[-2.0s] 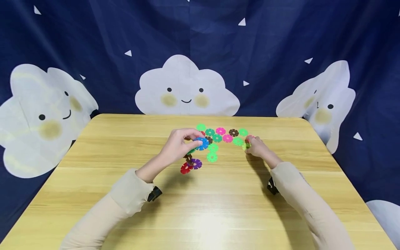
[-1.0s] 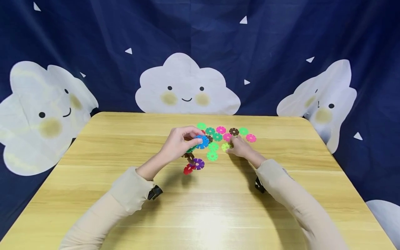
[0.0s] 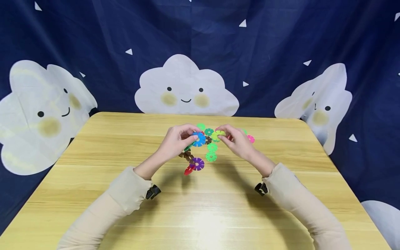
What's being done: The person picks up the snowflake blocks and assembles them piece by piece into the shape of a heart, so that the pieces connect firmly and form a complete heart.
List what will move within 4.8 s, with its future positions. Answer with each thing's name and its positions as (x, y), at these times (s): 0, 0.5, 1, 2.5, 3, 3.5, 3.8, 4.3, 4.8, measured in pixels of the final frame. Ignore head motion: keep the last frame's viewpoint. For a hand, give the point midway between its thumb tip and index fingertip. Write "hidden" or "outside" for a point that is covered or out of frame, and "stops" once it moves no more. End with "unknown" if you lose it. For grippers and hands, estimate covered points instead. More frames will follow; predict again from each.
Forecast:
multicolored snowflake block chain: (190, 153) (191, 154) (191, 154) (195, 155) (192, 152) (194, 154) (197, 154) (204, 157) (199, 156)
yellow snowflake block: (218, 136) (215, 138) (213, 139) (211, 141) (210, 136) (213, 137) (214, 138) (213, 141) (211, 136)
left hand: (198, 136) (199, 136) (198, 134) (207, 135) (202, 130) (204, 130) (206, 132) (217, 142) (213, 138)
right hand: (216, 134) (214, 139) (214, 140) (213, 142) (214, 137) (219, 137) (220, 137) (218, 143) (225, 129)

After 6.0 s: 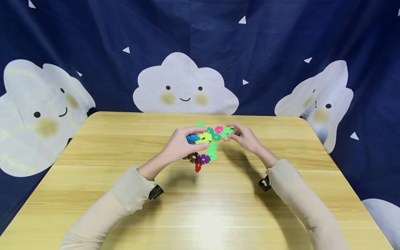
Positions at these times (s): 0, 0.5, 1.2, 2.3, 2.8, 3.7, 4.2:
light green snowflake block: (227, 133) (218, 132) (214, 132) (210, 133) stops
right hand: (226, 131) (219, 130) (214, 132) (213, 131) (214, 133) (213, 134) (240, 128)

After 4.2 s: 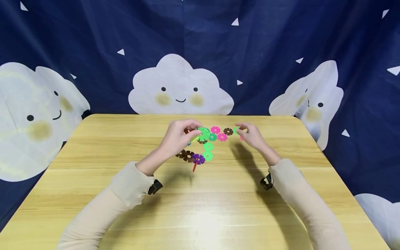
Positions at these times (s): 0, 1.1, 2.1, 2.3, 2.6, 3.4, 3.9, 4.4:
multicolored snowflake block chain: (189, 153) (190, 155) (182, 159) (182, 159) (181, 159) (182, 161) (183, 165) (184, 167)
yellow snowflake block: (194, 140) (193, 141) (192, 144) (192, 144) (192, 145) (193, 147) (194, 150) (196, 153)
light green snowflake block: (203, 134) (202, 135) (201, 139) (201, 139) (201, 141) (201, 142) (203, 143) (205, 146)
pink snowflake block: (242, 138) (241, 138) (207, 136) (206, 136) (204, 138) (204, 140) (206, 141) (210, 145)
left hand: (201, 130) (201, 131) (201, 135) (201, 135) (201, 136) (201, 139) (205, 141) (205, 145)
right hand: (235, 127) (240, 139) (212, 136) (213, 136) (210, 139) (209, 143) (216, 142) (216, 145)

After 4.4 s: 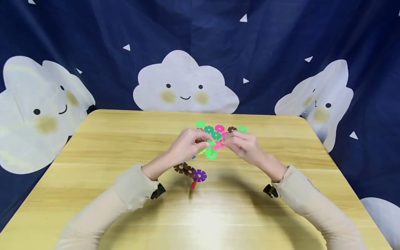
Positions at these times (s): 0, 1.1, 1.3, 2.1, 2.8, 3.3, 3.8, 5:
multicolored snowflake block chain: (189, 165) (196, 164) (197, 162) (186, 160) (184, 159) (182, 161) (181, 161) (186, 158)
light green snowflake block: (210, 145) (208, 144) (207, 142) (197, 140) (193, 139) (193, 139) (194, 139) (196, 137)
pink snowflake block: (218, 145) (218, 144) (217, 143) (208, 140) (203, 139) (204, 139) (204, 140) (206, 137)
light green snowflake block: (211, 155) (211, 155) (211, 155) (211, 155) (217, 133) (219, 132) (221, 135) (215, 131)
left hand: (210, 144) (223, 146) (222, 144) (210, 141) (207, 141) (207, 140) (209, 142) (210, 137)
right hand: (222, 144) (221, 143) (221, 139) (209, 154) (217, 133) (219, 132) (221, 135) (215, 133)

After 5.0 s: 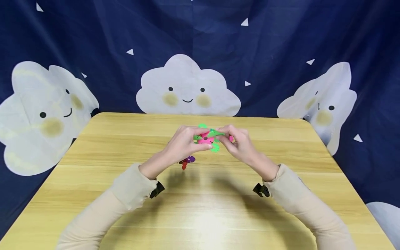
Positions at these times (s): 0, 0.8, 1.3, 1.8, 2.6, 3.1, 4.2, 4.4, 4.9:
multicolored snowflake block chain: (187, 160) (184, 159) (185, 157) (182, 160) (178, 157) (175, 158) (176, 168) (175, 166) (176, 158)
light green snowflake block: (197, 139) (196, 138) (199, 146) (193, 149) (188, 146) stops
pink snowflake block: (207, 140) (207, 137) (206, 139) (198, 143) (192, 139) (190, 139) (195, 143) (194, 142) (192, 141)
light green snowflake block: (216, 133) (214, 132) (214, 132) (208, 135) (202, 132) (200, 132) (203, 138) stops
light green snowflake block: (214, 148) (214, 148) (214, 148) (214, 148) (213, 147) (212, 140) (208, 133) stops
left hand: (211, 139) (209, 138) (207, 133) (207, 131) (200, 128) (199, 129) (204, 134) (204, 133) (202, 131)
right hand: (216, 135) (215, 130) (216, 130) (210, 132) (212, 148) (212, 140) (211, 134) (210, 135) (209, 129)

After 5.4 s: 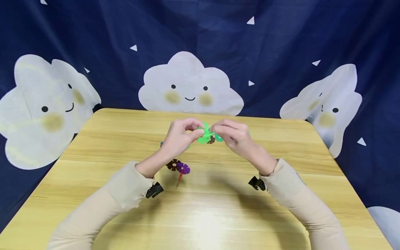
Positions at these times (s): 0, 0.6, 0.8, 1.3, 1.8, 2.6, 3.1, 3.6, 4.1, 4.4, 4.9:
multicolored snowflake block chain: (176, 163) (177, 147) (180, 138) (189, 126) (202, 123) (219, 142) (208, 161) (201, 151) (203, 154) (203, 161) (195, 161)
yellow snowflake block: hidden hidden (176, 130) (184, 121) (194, 119) (213, 150) (207, 168) (201, 149) (200, 157) (197, 165) (193, 169)
light green snowflake block: (187, 141) (184, 134) (178, 124) (178, 112) (187, 111) (204, 154) (201, 176) (199, 160) (205, 163) (203, 169) (200, 170)
pink snowflake block: (191, 133) (187, 126) (178, 115) (171, 105) (178, 106) (195, 159) (196, 185) (197, 168) (208, 171) (207, 176) (203, 178)
light green snowflake block: (204, 135) (195, 118) (181, 107) (166, 94) (170, 96) (183, 165) (189, 194) (195, 178) (212, 177) (213, 182) (210, 178)
light green snowflake block: (211, 133) (202, 109) (183, 103) (156, 85) (159, 88) (172, 171) (182, 203) (192, 187) (215, 184) (216, 187) (214, 184)
left hand: (203, 131) (193, 112) (177, 100) (158, 91) (162, 96) (182, 118) (209, 141) (202, 133) (208, 126) (211, 153) (210, 150)
right hand: (213, 130) (223, 119) (228, 119) (217, 125) (219, 117) (227, 128) (211, 148) (214, 129) (213, 139) (211, 147) (214, 135)

